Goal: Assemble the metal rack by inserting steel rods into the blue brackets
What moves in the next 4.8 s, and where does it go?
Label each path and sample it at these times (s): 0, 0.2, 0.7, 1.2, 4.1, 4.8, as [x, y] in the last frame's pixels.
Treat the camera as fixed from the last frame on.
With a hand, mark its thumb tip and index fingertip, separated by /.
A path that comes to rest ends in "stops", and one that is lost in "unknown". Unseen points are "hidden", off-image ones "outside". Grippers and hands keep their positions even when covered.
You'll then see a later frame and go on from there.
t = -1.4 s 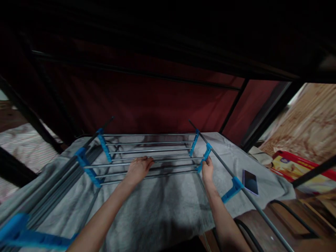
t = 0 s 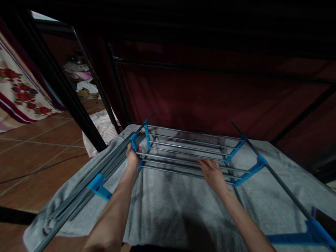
right hand: [201, 167]/[195, 161] [174, 165]/[169, 158] [139, 154]/[137, 150] [139, 155]/[138, 153] [246, 176]/[249, 168] [249, 169]/[246, 164]

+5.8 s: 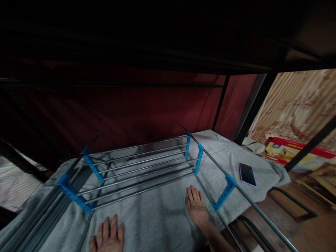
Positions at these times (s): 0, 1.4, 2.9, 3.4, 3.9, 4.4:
steel rod: hidden hidden hidden hidden [91, 173] [119, 163]
right hand: [187, 200]/[185, 190] [190, 205]/[187, 200] [186, 202]/[188, 191] [184, 201]/[187, 191] stops

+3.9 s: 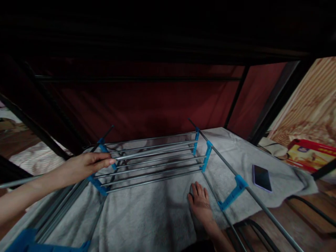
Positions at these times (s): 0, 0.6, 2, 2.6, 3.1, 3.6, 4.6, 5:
steel rod: [105, 161] [129, 154] [167, 190] [166, 194] [162, 200] [167, 185] [166, 170] [166, 170]
left hand: [114, 157]/[106, 164] [137, 153]/[133, 157] [135, 206]/[138, 203] [138, 208]/[142, 206] [139, 214]/[144, 206] [137, 208]/[138, 202] [140, 190]/[140, 184] [139, 190]/[139, 182]
right hand: [190, 196]/[192, 186] [190, 195]/[192, 186] [198, 175]/[199, 177] [197, 178]/[198, 182] [192, 184]/[194, 187] [190, 168]/[189, 171] [188, 154]/[189, 156] [189, 153]/[189, 156]

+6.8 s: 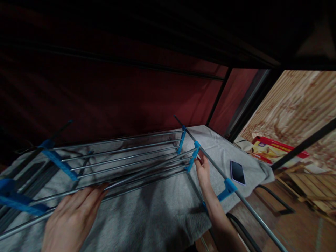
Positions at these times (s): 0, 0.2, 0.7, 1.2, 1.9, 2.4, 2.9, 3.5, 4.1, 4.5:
steel rod: [140, 174] [139, 173] [139, 169] [138, 165] [122, 170] [131, 169] [130, 170] [126, 171] stops
left hand: [98, 199]/[104, 188] [99, 197]/[105, 188] [98, 192]/[107, 179] [101, 183]/[109, 173] [98, 184]/[111, 170] [76, 202]/[70, 197] [8, 212]/outside [8, 198]/[7, 189] [10, 199]/[15, 184] [23, 198]/[27, 188]
right hand: [195, 159]/[197, 150] [195, 157]/[196, 149] [194, 156]/[195, 148] [194, 156]/[195, 149] [189, 168]/[195, 157] [157, 178]/[148, 168] [101, 197]/[83, 189] [25, 206]/[12, 199] [29, 197]/[12, 197] outside/[11, 198]

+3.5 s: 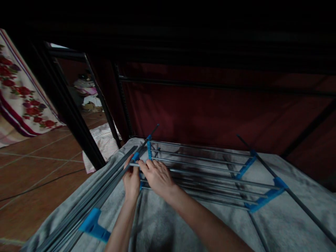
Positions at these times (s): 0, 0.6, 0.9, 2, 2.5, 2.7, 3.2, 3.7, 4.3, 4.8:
left hand: [138, 162]/[136, 157] [137, 163]/[139, 155] [139, 165]/[140, 159] [137, 164]/[138, 159] [138, 165]/[139, 163] [138, 166]/[139, 164] [139, 166]/[140, 165] [139, 165]/[140, 164] [139, 165]/[140, 162] [141, 171]/[138, 163]
right hand: [144, 170]/[140, 164] [146, 166]/[139, 162] [134, 164]/[138, 162] [138, 163]/[140, 164] [141, 164]/[141, 165] [141, 164]/[141, 165] [141, 165]/[141, 164] [147, 169]/[150, 166] [158, 170]/[159, 170] [158, 178]/[154, 168]

